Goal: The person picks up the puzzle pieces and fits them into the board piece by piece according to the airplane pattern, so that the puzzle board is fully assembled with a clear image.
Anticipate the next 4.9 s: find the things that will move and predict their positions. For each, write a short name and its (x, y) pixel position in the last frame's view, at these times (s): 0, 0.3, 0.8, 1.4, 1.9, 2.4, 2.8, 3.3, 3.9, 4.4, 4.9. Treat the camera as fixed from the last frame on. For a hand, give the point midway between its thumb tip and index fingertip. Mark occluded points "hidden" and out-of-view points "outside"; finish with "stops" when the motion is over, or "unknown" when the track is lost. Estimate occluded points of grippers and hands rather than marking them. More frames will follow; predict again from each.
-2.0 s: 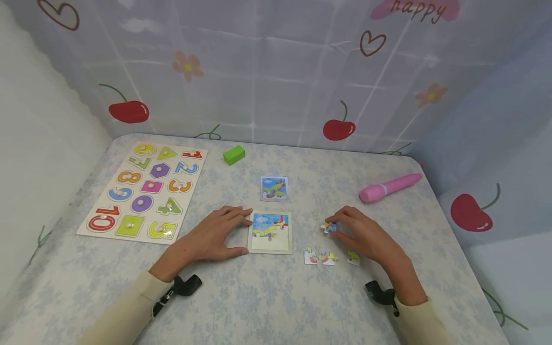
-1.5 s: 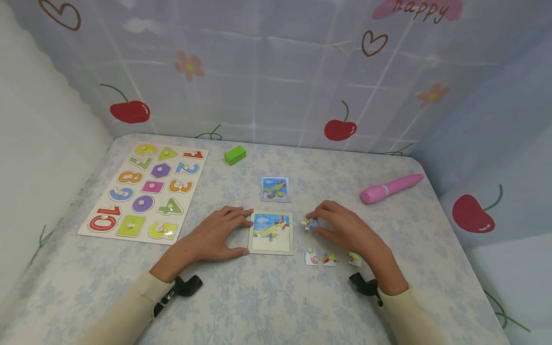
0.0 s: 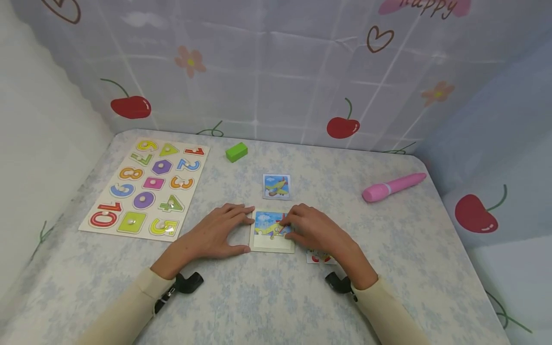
white puzzle piece with red patch: (313, 257) (313, 257) (313, 257) (313, 257) (312, 255) (313, 255) (311, 253) (296, 247) (279, 239) (267, 238) (261, 240)
right hand: (287, 233) (287, 233) (288, 236) (310, 238) (314, 253) (314, 258) (312, 255) (299, 249) (282, 240) (270, 239) (263, 240)

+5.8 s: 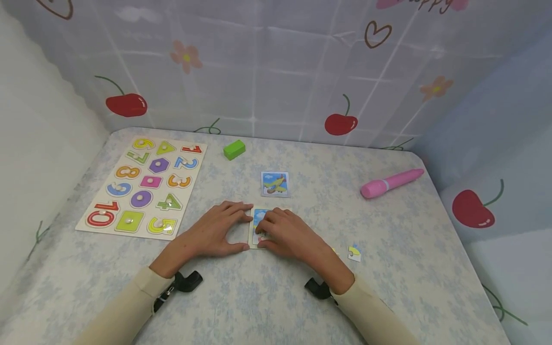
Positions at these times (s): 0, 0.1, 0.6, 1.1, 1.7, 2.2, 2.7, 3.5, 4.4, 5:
red, yellow and white puzzle piece: hidden hidden hidden hidden (328, 255) (329, 253) (328, 252) (323, 250) (290, 237) (273, 237)
right hand: (261, 240) (262, 240) (280, 238) (309, 236) (334, 250) (332, 256) (330, 255) (324, 252) (292, 239) (277, 240)

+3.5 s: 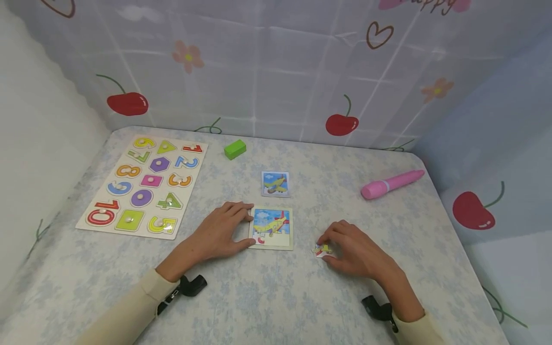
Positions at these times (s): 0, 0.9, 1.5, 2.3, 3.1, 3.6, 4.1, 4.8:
red, yellow and white puzzle piece: (323, 250) (291, 238) (273, 237) stops
right hand: (324, 253) (292, 240) (277, 240) (273, 242) (280, 247) (310, 239) (339, 241) (355, 256)

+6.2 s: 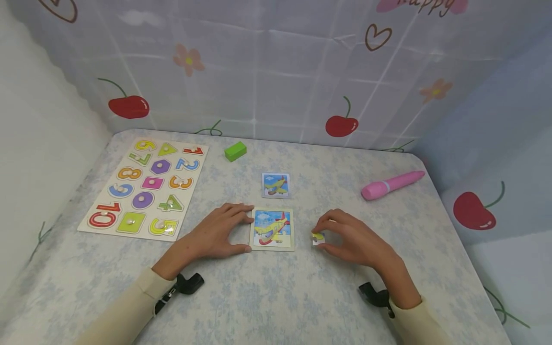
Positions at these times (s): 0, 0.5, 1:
yellow-green and white puzzle piece: (317, 239) (297, 236) (287, 239)
right hand: (320, 243) (300, 240) (289, 243)

